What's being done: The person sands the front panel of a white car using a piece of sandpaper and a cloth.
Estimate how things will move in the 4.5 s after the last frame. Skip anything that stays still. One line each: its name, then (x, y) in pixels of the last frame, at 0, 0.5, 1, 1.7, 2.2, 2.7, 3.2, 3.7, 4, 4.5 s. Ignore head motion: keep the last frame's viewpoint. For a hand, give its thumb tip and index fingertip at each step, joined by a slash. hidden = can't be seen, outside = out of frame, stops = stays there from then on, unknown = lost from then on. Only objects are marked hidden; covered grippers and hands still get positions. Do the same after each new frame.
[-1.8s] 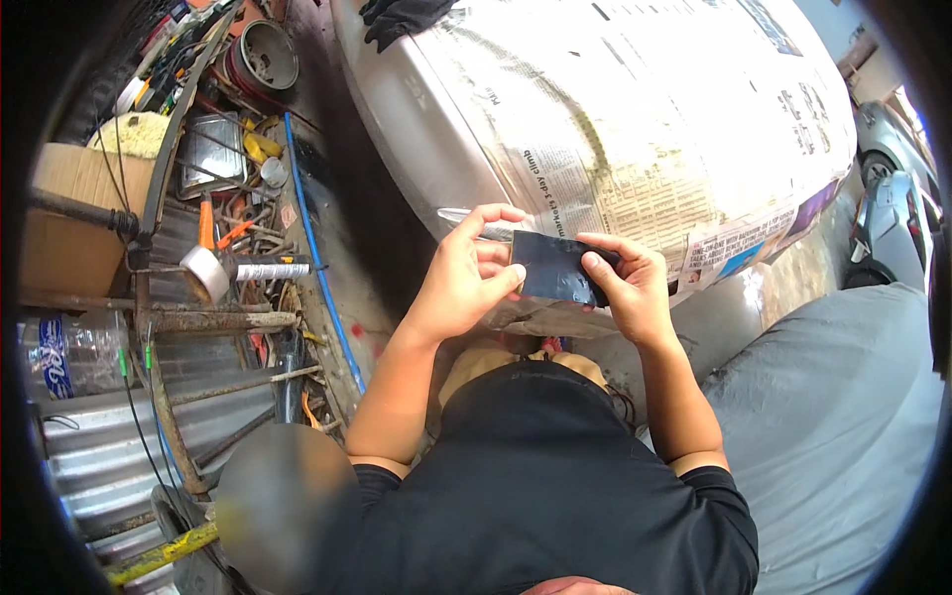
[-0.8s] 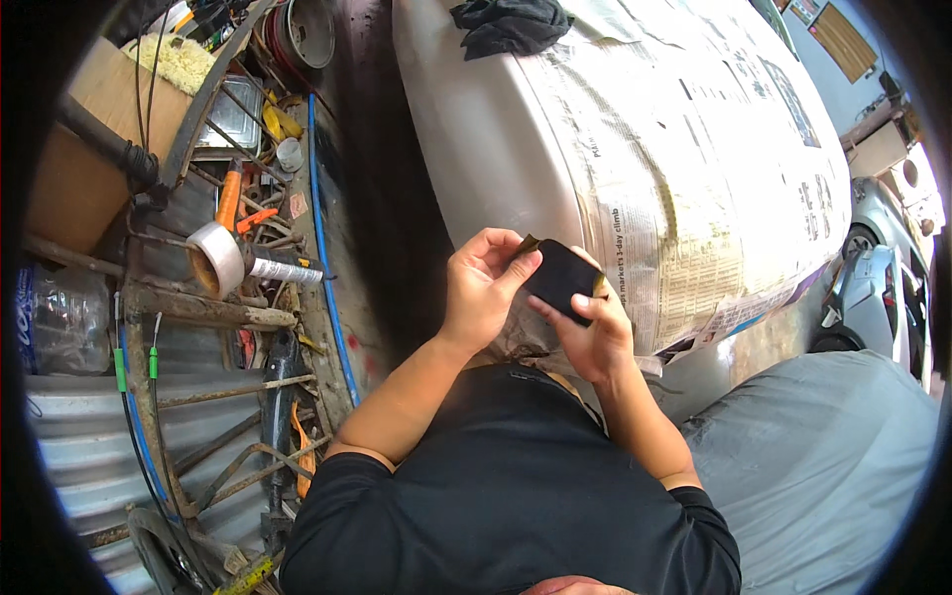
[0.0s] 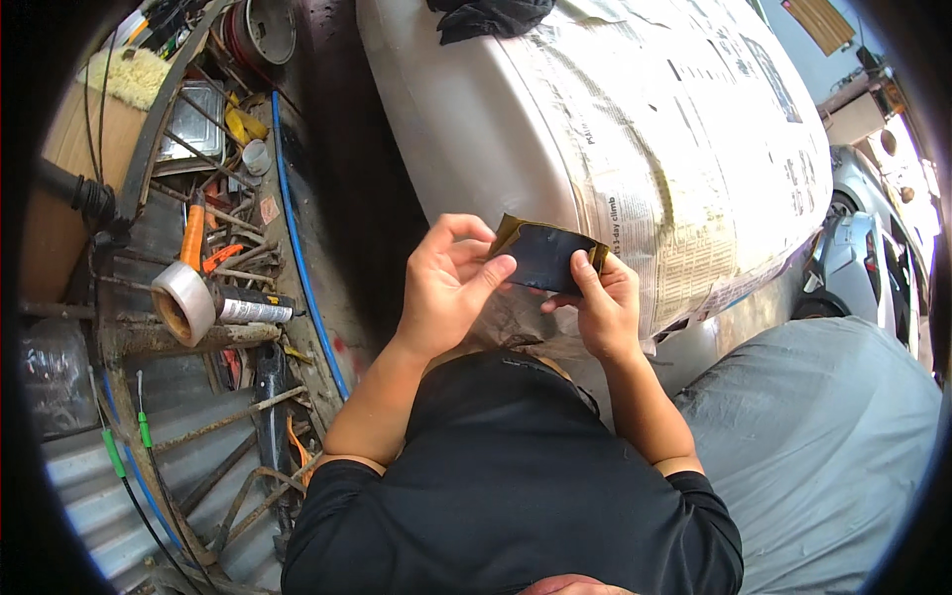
folded dark sandpaper: (547, 254) (562, 243) (541, 268) (414, 302) (459, 152) (480, 211) (478, 185) (461, 177) (446, 133) (460, 154)
left hand: (513, 262)/(490, 239) (521, 258)/(507, 227) (501, 266)/(507, 257) (379, 303)/(384, 307) (457, 465)/(452, 466) (520, 562)/(518, 569) (465, 492)/(476, 504) (394, 384)/(382, 377) (346, 366)/(334, 360) (126, 431)/(121, 438)
right hand: (579, 252)/(556, 252) (567, 257)/(554, 248) (560, 274)/(563, 262) (421, 308)/(400, 277) (484, 173)/(456, 148) (506, 225)/(471, 205) (505, 207)/(469, 180) (479, 190)/(450, 159) (464, 150)/(439, 118) (479, 177)/(450, 138)

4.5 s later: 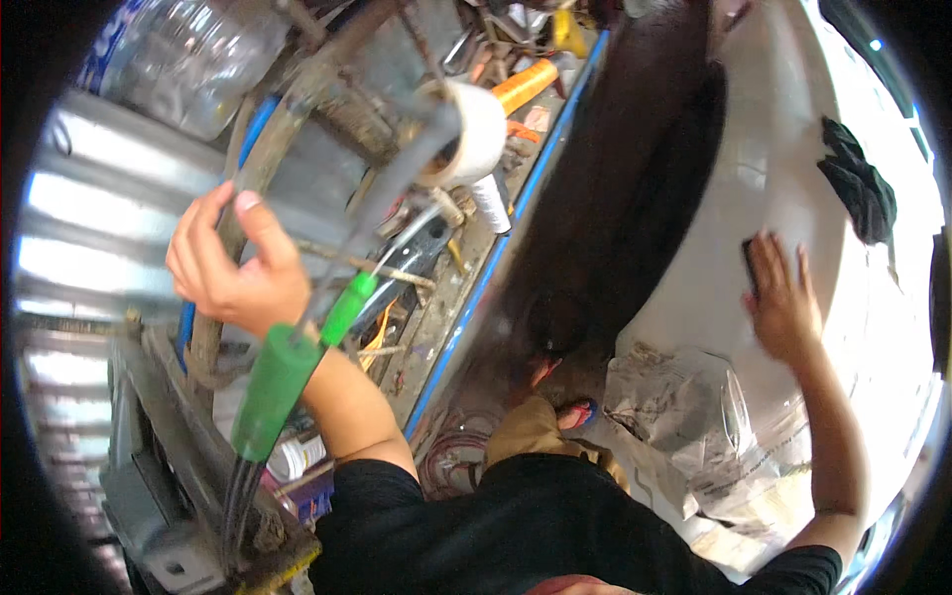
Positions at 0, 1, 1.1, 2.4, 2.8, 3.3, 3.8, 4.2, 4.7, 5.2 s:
folded dark sandpaper: (754, 265) (736, 258) (739, 259) (744, 533) (721, 560) (751, 504) (778, 332) (813, 173) (798, 181) (793, 176)
dark grey cloth: (858, 184) (858, 184) (858, 184) (858, 184) (865, 198) (808, 246) (813, 157) (592, 236) (513, 301) (528, 309)
left hand: (238, 192)/(224, 192) (310, 247)/(291, 241) (488, 275)/(478, 255) (780, 365)/(797, 273) (887, 225)/(880, 155) (815, 294)/(829, 238) (830, 180)/(813, 144) (617, 240)/(587, 228) (533, 308)/(519, 295) (536, 322)/(534, 298)
right hand: (750, 297)/(758, 244) (735, 279)/(743, 231) (739, 286)/(741, 240) (757, 558)/(765, 513) (728, 579)/(747, 538) (766, 520)/(778, 491) (767, 373)/(780, 316) (775, 183)/(795, 150) (769, 201)/(789, 166) (769, 202)/(786, 159)

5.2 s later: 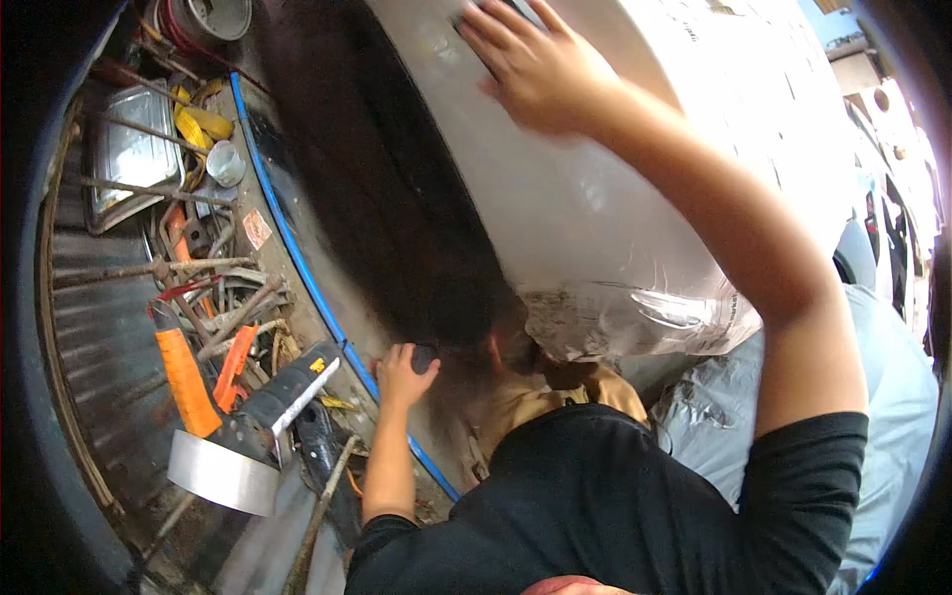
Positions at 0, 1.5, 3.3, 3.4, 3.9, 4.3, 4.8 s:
folded dark sandpaper: (488, 30) outside (570, 26) (556, 6) (556, 16) (553, 31) outside
dark grey cloth: (421, 358) (410, 365) stops
left hand: (437, 364)/(414, 350) (426, 372)/(402, 356) (425, 371)/(400, 359) (425, 371)/(400, 358) (425, 374)/(401, 363) stops
right hand: (490, 83)/(464, 23) outside (582, 86)/(573, 22) (571, 57)/outside (581, 60)/outside (575, 62)/(548, 3) (545, 27)/outside

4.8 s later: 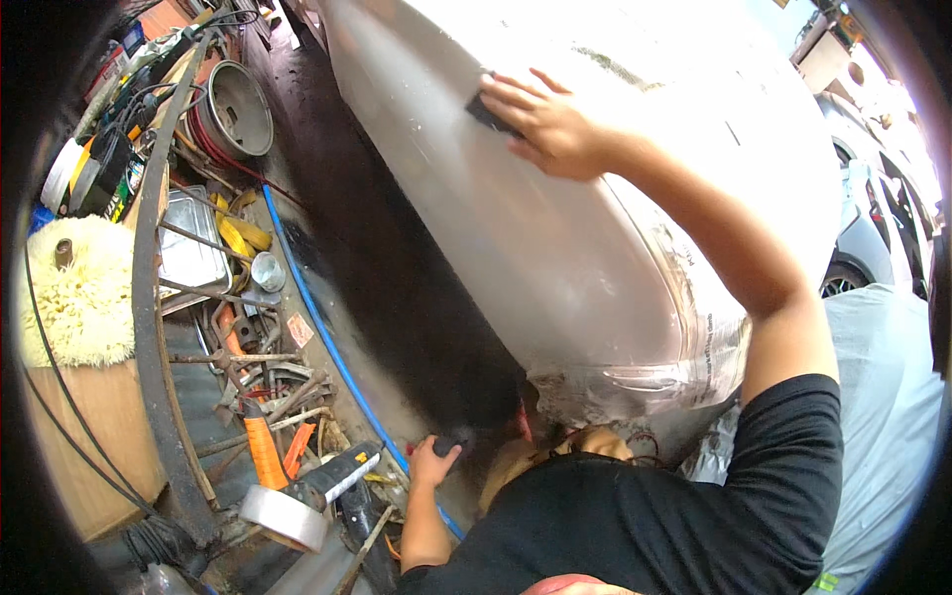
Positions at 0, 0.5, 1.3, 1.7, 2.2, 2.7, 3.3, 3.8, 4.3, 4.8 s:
folded dark sandpaper: (492, 112) (516, 140) (528, 141) (497, 146) (449, 216) (441, 122) (467, 227) (492, 106) (542, 171) (475, 106)
right hand: (526, 150)/(496, 108) (537, 162)/(516, 108) (553, 193)/(529, 136) (505, 211)/(496, 152) (456, 229)/(448, 179) (447, 160)/(446, 113) (473, 233)/(455, 184) (499, 149)/(482, 101) (564, 220)/(543, 163) (506, 130)/(486, 90)

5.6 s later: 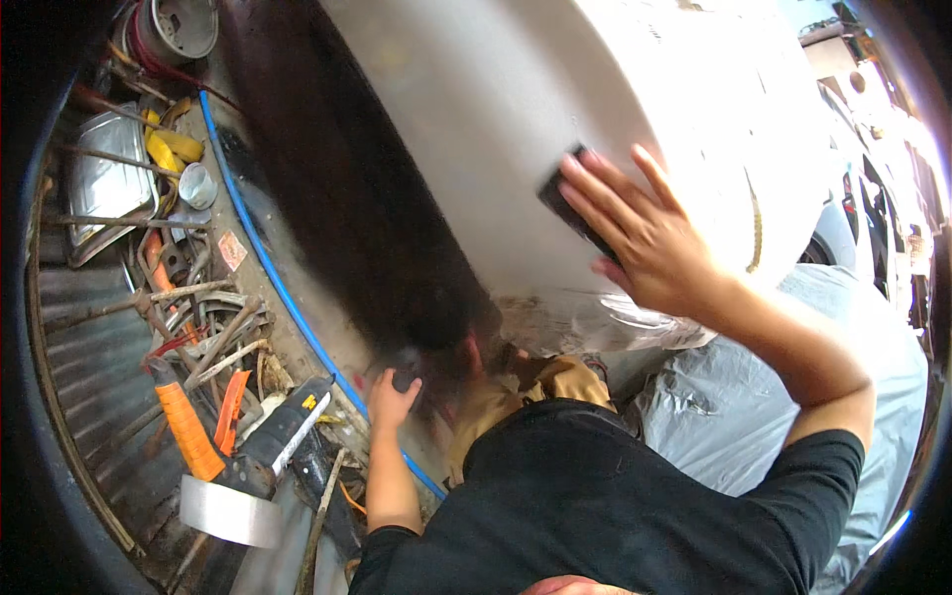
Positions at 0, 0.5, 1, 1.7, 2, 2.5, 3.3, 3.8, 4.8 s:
folded dark sandpaper: (574, 201) (544, 159) (485, 99) (556, 238) outside (669, 351) hidden hidden hidden
dark grey cloth: (403, 376) (402, 381) (400, 378) (402, 377) (400, 369) (650, 340) (729, 355) (747, 335) (741, 335)
left hand: (419, 382)/(393, 371) (419, 381)/(394, 371) (415, 384)/(390, 375) (419, 383)/(395, 374) (413, 376)/(389, 367) (635, 416)/(644, 324) (606, 88)/(513, 26) (667, 223)/(587, 145) (619, 140)/(542, 65)
right hand: (591, 230)/(562, 159) (577, 201)/(541, 135) (522, 144)/(481, 83) (573, 273)/(528, 221) (452, 16)/outside (707, 347)/(650, 300) (767, 362)/(751, 328) (783, 333)/(764, 305) (769, 338)/(759, 313)

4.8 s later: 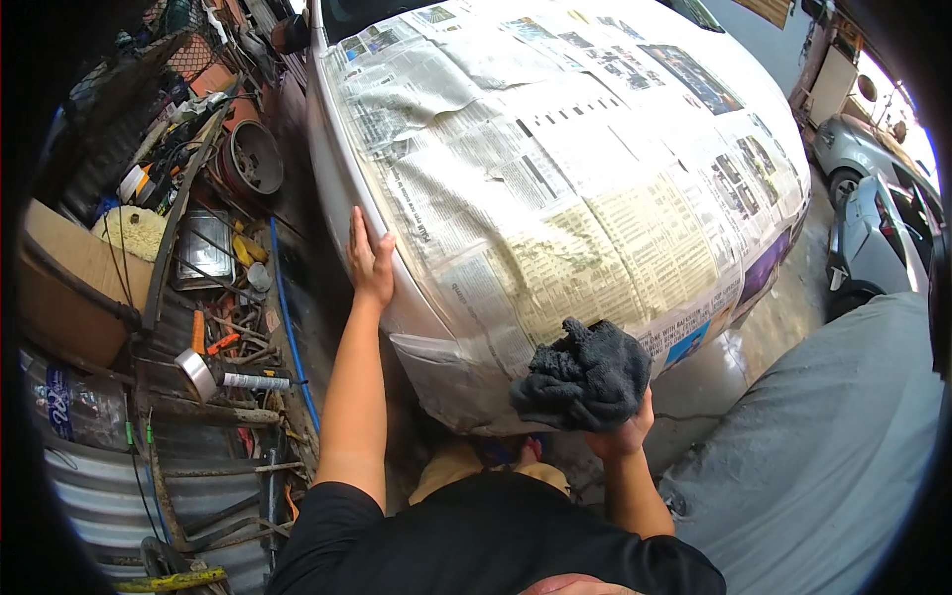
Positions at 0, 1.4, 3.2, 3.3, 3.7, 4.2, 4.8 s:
folded dark sandpaper: hidden hidden hidden hidden (400, 271) (393, 265) (412, 304)
dark grey cloth: (585, 376) (572, 367) hidden (347, 273) (332, 231) (340, 212) (337, 220)
left hand: (388, 236)/(356, 209) (375, 167)/(343, 159) unknown
right hand: (648, 378)/(606, 347) (643, 379)/(606, 336) (406, 273)/(417, 245) (398, 261)/(410, 229) (407, 304)/(391, 264) (415, 296)/(396, 250) (430, 330)/(410, 278)

